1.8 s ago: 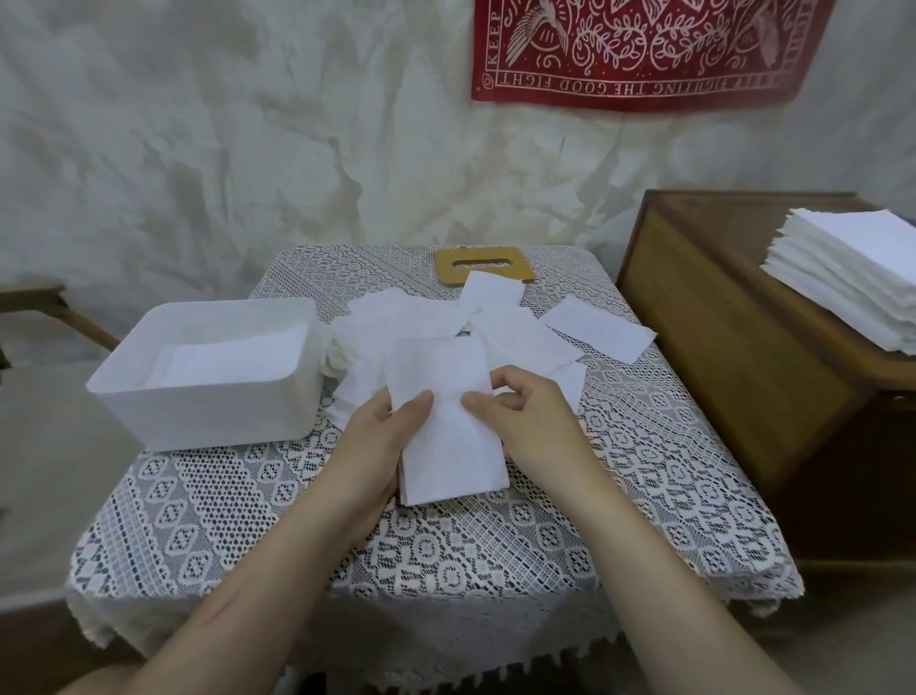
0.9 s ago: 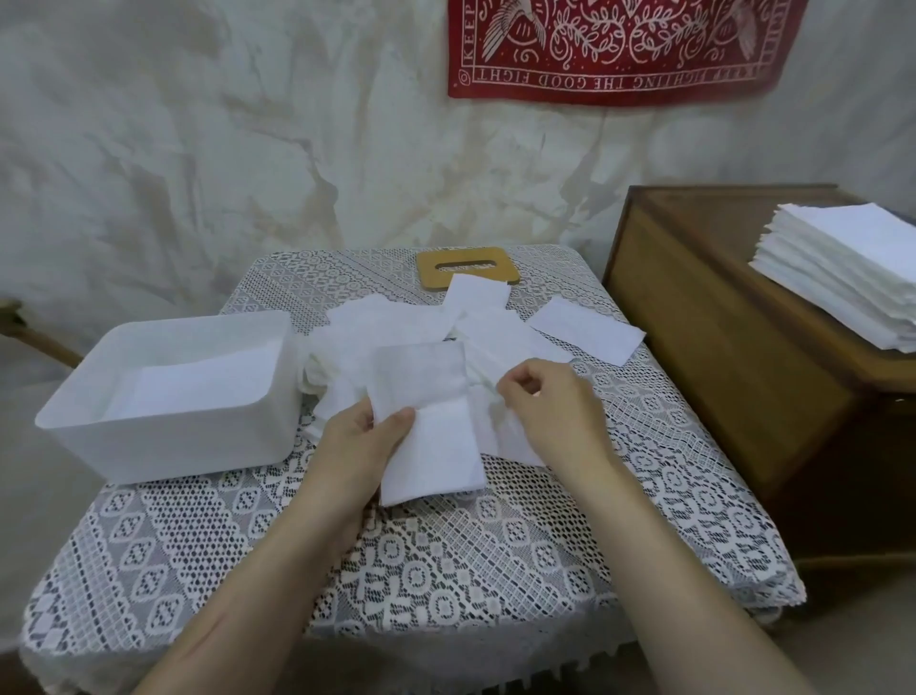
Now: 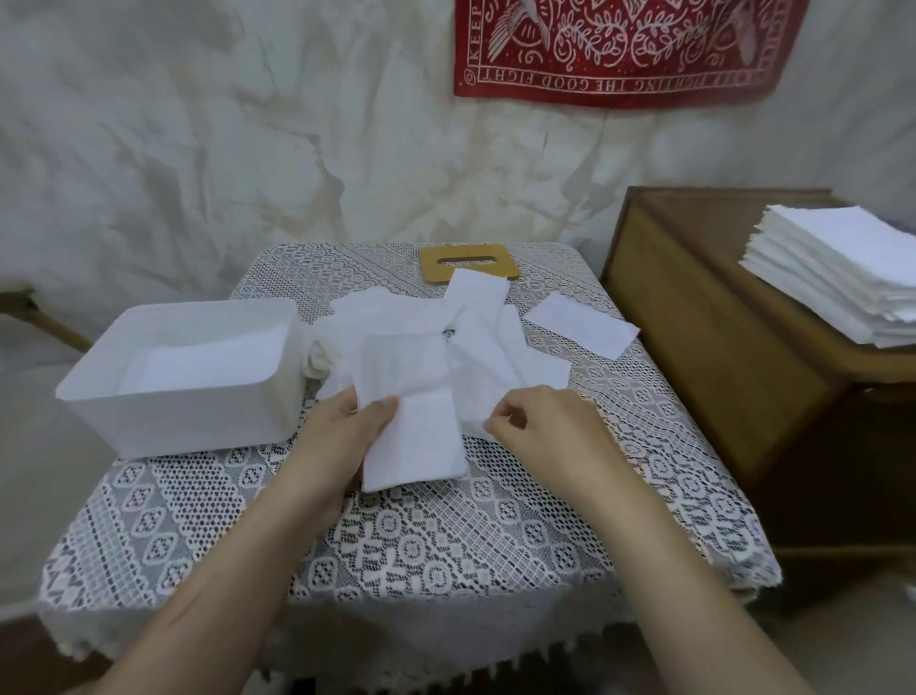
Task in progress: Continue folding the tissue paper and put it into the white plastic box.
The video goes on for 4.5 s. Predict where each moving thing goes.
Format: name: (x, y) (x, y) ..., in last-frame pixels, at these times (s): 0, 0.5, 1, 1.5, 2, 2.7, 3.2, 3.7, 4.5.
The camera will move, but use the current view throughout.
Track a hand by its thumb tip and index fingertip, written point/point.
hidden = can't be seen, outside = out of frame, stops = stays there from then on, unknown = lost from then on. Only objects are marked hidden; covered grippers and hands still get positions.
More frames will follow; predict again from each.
stack of folded white tissues: (409, 411) (409, 406) (405, 402) (410, 410) (413, 412) (428, 411) (406, 398) (416, 395) (421, 409)
white tissue sheet: (487, 370) (494, 389) (487, 352) (502, 391) (469, 381) (430, 406) hidden hidden hidden
white tissue sheet: hidden hidden hidden hidden hidden (527, 375) (527, 375) (498, 388) (522, 407)
left hand: (392, 397)/(404, 393) (393, 391)/(405, 386) (388, 388)/(397, 380) (391, 389)/(401, 388) (385, 370)/(402, 367) (406, 387)/(416, 379) (391, 382)/(396, 373) (401, 378)/(409, 368) (402, 391)/(415, 382)
right hand: (489, 411)/(496, 426) (516, 372)/(528, 357) (524, 354)/(521, 364) (530, 377)/(528, 382) (497, 365)/(490, 360) (456, 393)/(469, 375) (500, 372)/(497, 380) (524, 349)/(531, 333) (535, 379)/(555, 406)

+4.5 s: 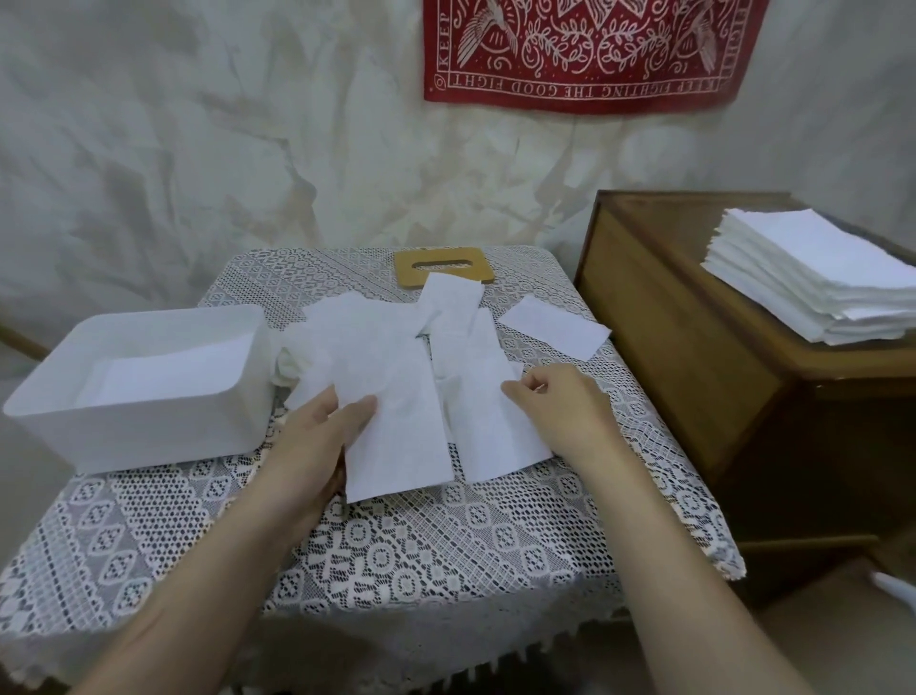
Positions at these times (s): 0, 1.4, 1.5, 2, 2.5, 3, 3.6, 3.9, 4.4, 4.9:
stack of folded white tissues: (391, 416) (415, 418) (416, 419) (417, 449) (399, 409) (407, 422) (405, 427) (411, 433) (406, 408) (193, 350)
white tissue sheet: (492, 411) (422, 406) (418, 409) hidden hidden hidden hidden hidden hidden hidden
left hand: (372, 398)/(385, 388) (381, 384)/(400, 380) (387, 394)/(399, 385) (395, 400)/(413, 404) (365, 400)/(353, 374) (374, 408)/(361, 380) (384, 416)/(371, 406) (391, 435)/(376, 415) (360, 401)/(371, 398) (128, 344)/(88, 373)
right hand: (506, 382)/(527, 409) (436, 380)/(438, 386) (433, 379)/(438, 388) (431, 382)/(431, 377) (457, 414)/(456, 399) (461, 407)/(450, 388) (457, 428)/(445, 402) (454, 438)/(441, 407) (465, 403)/(452, 391) (279, 359)/(283, 363)

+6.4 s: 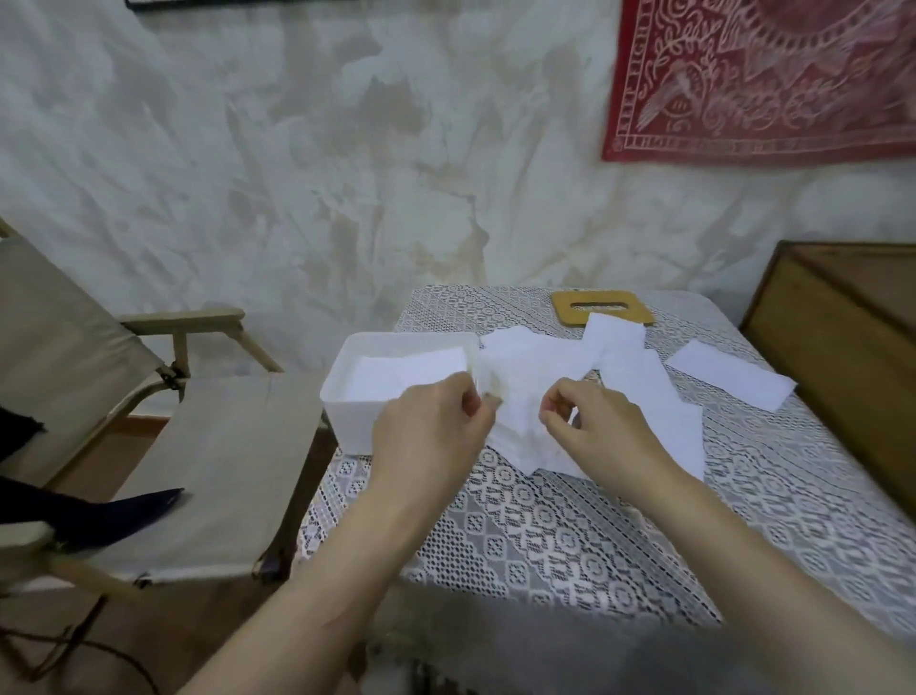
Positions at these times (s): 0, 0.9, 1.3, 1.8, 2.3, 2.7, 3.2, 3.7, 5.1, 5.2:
white tissue sheet: hidden (494, 381) (494, 381) (494, 376) (633, 351) (641, 402) (623, 369) (623, 369) (623, 369) (642, 403)
bunch of flat white tissues: hidden (567, 431) (567, 431) (567, 431) (567, 431) (567, 431) (575, 433) (589, 420) (568, 433) (569, 430)
left hand: (490, 391)/(468, 413) (564, 424)/(545, 416) (539, 421)/(535, 417) (530, 430)/(529, 425) (545, 428)/(537, 418) (579, 424)/(570, 408) (573, 426)/(549, 399) (560, 403)/(559, 400) (549, 415)/(557, 409) (549, 412)/(557, 404)
right hand: (544, 410)/(544, 421) (570, 406)/(562, 388) (518, 385)/(512, 368) (496, 381)/(484, 384) (669, 357)/(657, 354) (672, 422)/(655, 419) (588, 412)/(585, 412) (600, 413)/(590, 390) (656, 439)/(635, 387) (656, 454)/(630, 391)

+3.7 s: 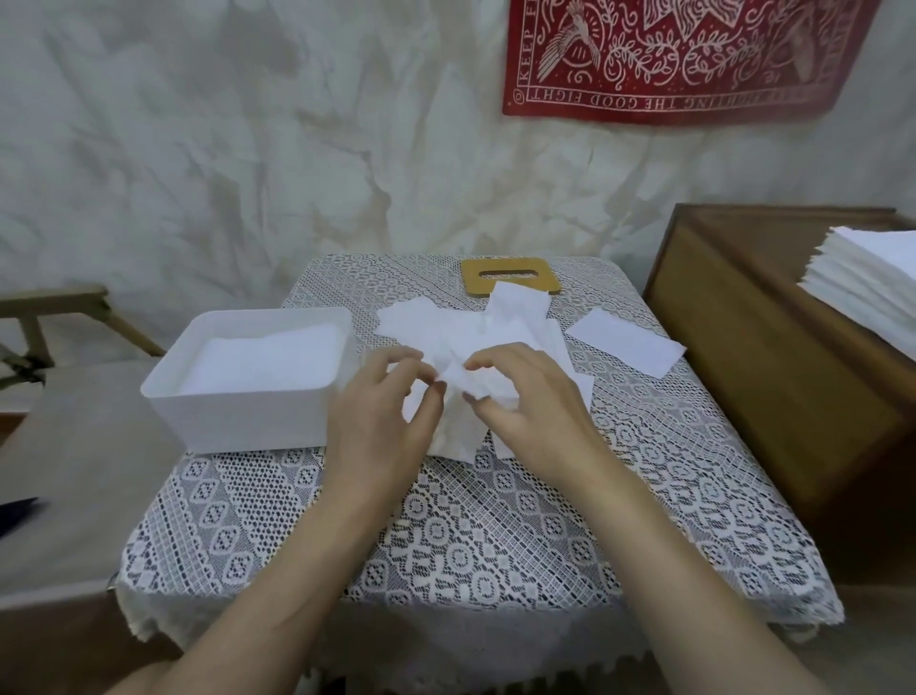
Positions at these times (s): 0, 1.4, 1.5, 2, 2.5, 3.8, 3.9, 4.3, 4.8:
white tissue sheet: (498, 340) (498, 340) (518, 379) (529, 381) (539, 407) (585, 381) (575, 410) (569, 411) (508, 410)
bunch of flat white tissues: (455, 401) (440, 415) (441, 412) (438, 401) (438, 404) (453, 410) (453, 412) (460, 416) (466, 427)
left hand: (434, 383)/(432, 380) (427, 395)/(437, 388) (426, 392)/(437, 383) (423, 384)/(436, 376) (422, 383)/(437, 377) (435, 387)/(451, 386) (436, 389)/(453, 390) (439, 392)/(456, 391) (453, 392)/(476, 389)
right hand: (474, 392)/(465, 367) (543, 414)/(525, 360) (542, 429)/(520, 364) (564, 346)/(550, 358) (576, 373)/(563, 377) (593, 371)/(580, 352) (582, 389)/(562, 372) (586, 389)/(583, 404) (533, 381)/(526, 387)

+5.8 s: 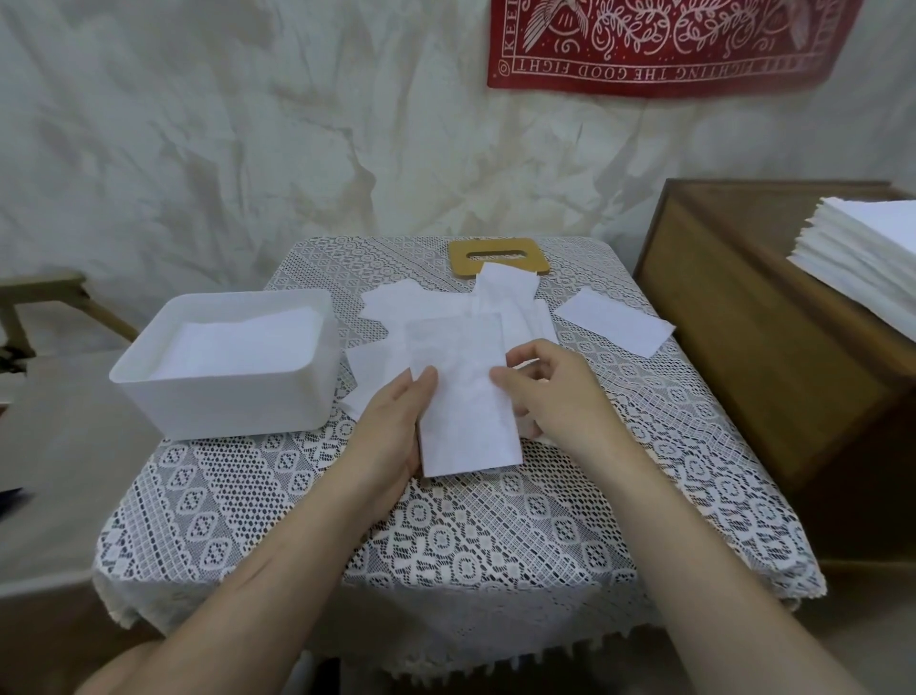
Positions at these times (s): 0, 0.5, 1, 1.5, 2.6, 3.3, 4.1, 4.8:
bunch of flat white tissues: (464, 398) (442, 398) (440, 399) (427, 406) (443, 405) (454, 407) (463, 404) (447, 400)
white tissue sheet: hidden (505, 349) (505, 354) (533, 347) (502, 392) (479, 386) (472, 395) hidden
left hand: (435, 370)/(459, 363) (425, 377)/(436, 371) (420, 377)/(436, 373) (407, 385)/(423, 380) (426, 375)/(444, 371) (420, 359)/(447, 365) (435, 374)/(454, 367) (427, 371)/(442, 366)
right hand: (494, 368)/(501, 368) (508, 368)/(510, 375) (517, 373)/(523, 350) (557, 365)/(553, 374) (529, 360)/(526, 366) (512, 363)/(503, 365) stops

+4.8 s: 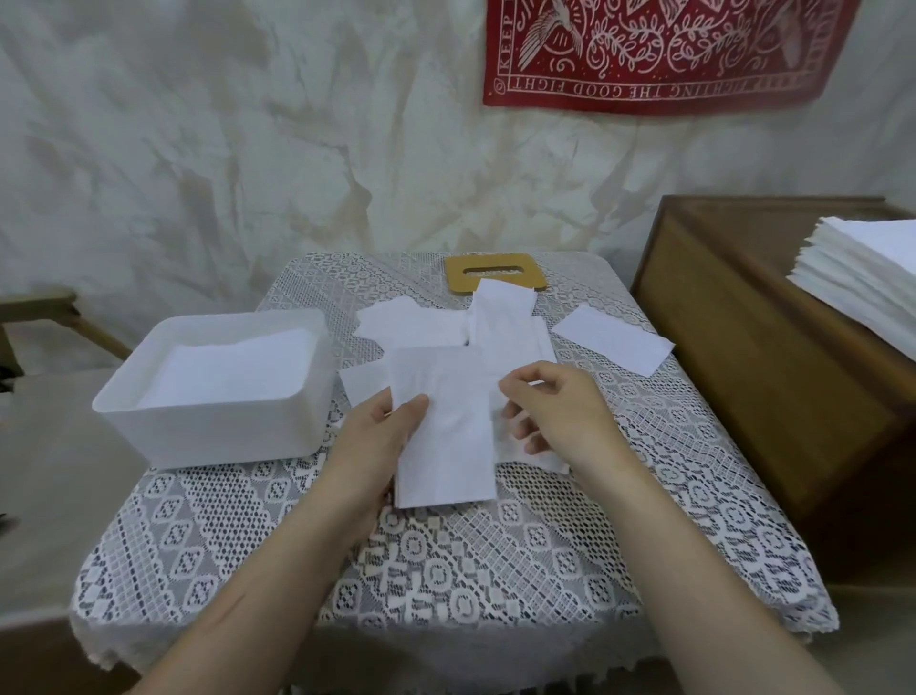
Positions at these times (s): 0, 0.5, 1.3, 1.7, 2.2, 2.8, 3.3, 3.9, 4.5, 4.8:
bunch of flat white tissues: (442, 426) (435, 405) (444, 433) (448, 428) (441, 430) (446, 430) (456, 426) (432, 423) (445, 407) (442, 418)
white tissue sheet: (515, 401) (520, 402) (530, 407) (533, 387) (507, 413) (492, 408) (457, 425) hidden hidden hidden
left hand: (421, 396)/(437, 390) (414, 377)/(431, 375) (420, 405)/(435, 399) (421, 395)/(439, 394) (423, 397)/(445, 393) (418, 386)/(444, 383) (432, 394)/(450, 395) (420, 400)/(428, 393) (431, 384)/(442, 376) (428, 396)/(440, 387)
right hand: (506, 384)/(504, 391) (523, 356)/(546, 367) (549, 406)/(568, 433) (554, 371)/(557, 381) (522, 392)/(515, 402) (515, 385)/(508, 395) (475, 397)/(482, 410) (533, 394)/(527, 408) (510, 369)/(526, 376) (519, 386)/(535, 388)

